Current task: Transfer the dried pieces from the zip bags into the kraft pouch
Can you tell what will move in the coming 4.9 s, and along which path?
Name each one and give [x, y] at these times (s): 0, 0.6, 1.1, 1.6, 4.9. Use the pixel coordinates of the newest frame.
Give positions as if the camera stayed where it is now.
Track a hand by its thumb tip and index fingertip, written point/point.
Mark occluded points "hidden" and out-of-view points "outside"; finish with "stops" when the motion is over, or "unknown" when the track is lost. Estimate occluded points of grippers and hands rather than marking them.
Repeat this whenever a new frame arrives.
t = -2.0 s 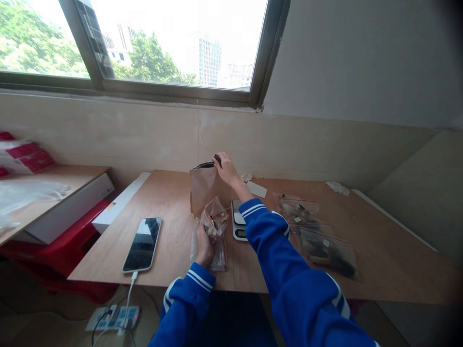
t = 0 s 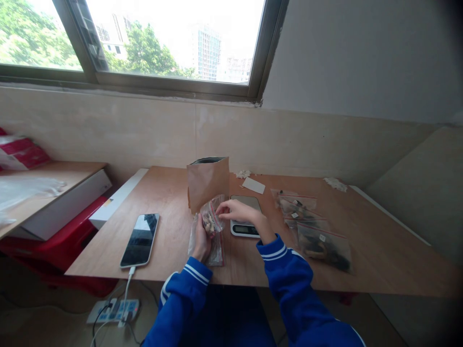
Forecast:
left hand: [203, 212]/[213, 212] [210, 213]/[215, 216] [212, 215]/[212, 216] [203, 216]/[207, 219] unknown
right hand: [221, 217]/[216, 218] [217, 208]/[213, 211] [211, 216]/[211, 213] [210, 218]/[211, 215] [223, 147]/[221, 151]

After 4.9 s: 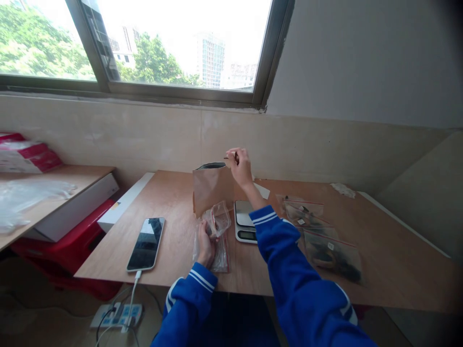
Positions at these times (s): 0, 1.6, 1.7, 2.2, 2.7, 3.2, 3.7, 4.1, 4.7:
thin dried pieces: [232, 157] [213, 153] hidden hidden hidden hidden hidden hidden hidden
right hand: [229, 153]/[227, 156] [206, 153]/[206, 159] [211, 154]/[209, 160] [223, 215]/[222, 214] [219, 214]/[223, 214] [217, 222]/[223, 221] [222, 208]/[224, 211] [218, 213]/[220, 212] [229, 202]/[228, 205]

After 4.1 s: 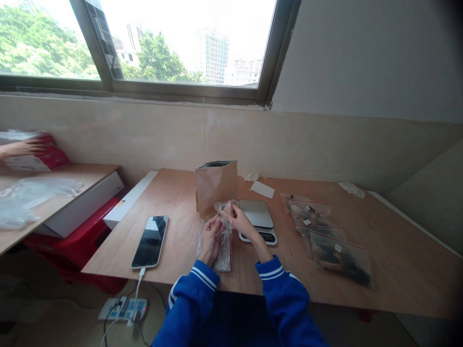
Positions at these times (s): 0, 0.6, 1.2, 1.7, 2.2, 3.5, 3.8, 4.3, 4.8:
clear zip bag with red seal: [225, 215] [223, 215] [224, 217] [224, 216] [226, 216] [230, 218] [241, 228] [257, 241] [232, 247]
dark and tan dried pieces: [231, 207] [237, 200] [243, 192] [223, 140] hidden hidden hidden hidden hidden
left hand: [220, 220]/[218, 219] [217, 221]/[214, 222] [214, 221]/[214, 218] [215, 220]/[215, 218] [214, 220]/[213, 218] [223, 223]/[220, 216] [230, 227]/[227, 221] [237, 244]/[235, 233] [222, 240]/[218, 231]
right hand: [221, 212]/[223, 212] [232, 201]/[231, 204] [236, 193]/[233, 196] [221, 135]/[223, 135] unknown

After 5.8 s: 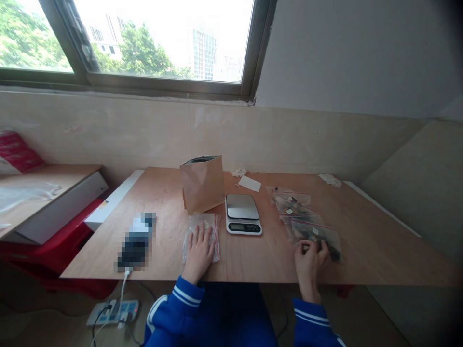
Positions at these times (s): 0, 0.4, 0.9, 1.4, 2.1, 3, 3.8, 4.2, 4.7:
clear zip bag with red seal: [317, 239] [316, 241] [316, 242] [310, 233] [225, 248] [218, 239] [240, 244] [235, 235] [213, 213]
left hand: [212, 242]/[212, 227] [205, 237]/[213, 233] [212, 242]/[219, 235] [218, 245]/[224, 242] [226, 249]/[222, 257] [223, 245]/[225, 247] [224, 250]/[222, 266] [215, 235]/[224, 229] [203, 211]/[213, 213]
right hand: [299, 243]/[299, 243] [297, 244]/[304, 245] [299, 239]/[301, 240] [317, 243]/[314, 242] [253, 241]/[252, 231] [226, 248]/[216, 237] [260, 237]/[255, 233] [257, 223]/[248, 224] [224, 222]/[220, 208]

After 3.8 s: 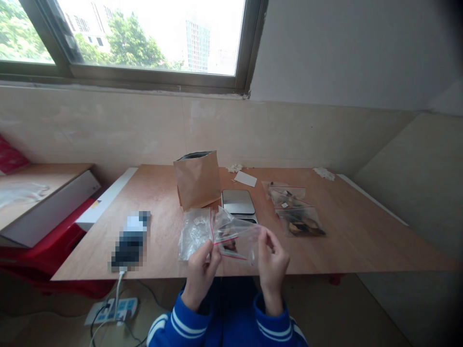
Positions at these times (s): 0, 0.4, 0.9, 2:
clear zip bag with red seal: [235, 239] [230, 229] [210, 209] [206, 212]
left hand: [220, 245]/[218, 261] [211, 231]/[220, 224] [199, 208]/[209, 209] [197, 209]/[208, 213]
right hand: [256, 232]/[251, 228] [253, 217]/[244, 218] [220, 217]/[215, 204] [205, 212]/[203, 204]

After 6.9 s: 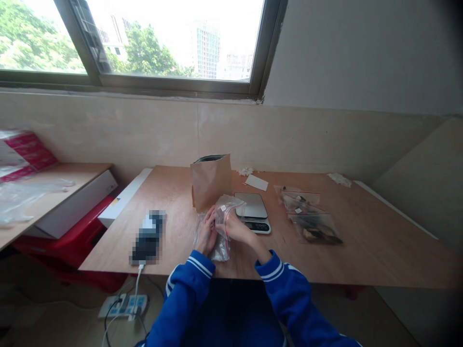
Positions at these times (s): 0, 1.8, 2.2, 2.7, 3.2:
dark brown dried pieces: hidden hidden [226, 214] [233, 162] [212, 154]
right hand: [218, 226]/[211, 218] [215, 226]/[213, 218] [223, 217]/[222, 207] [230, 165]/[227, 154] [213, 157]/[203, 153]

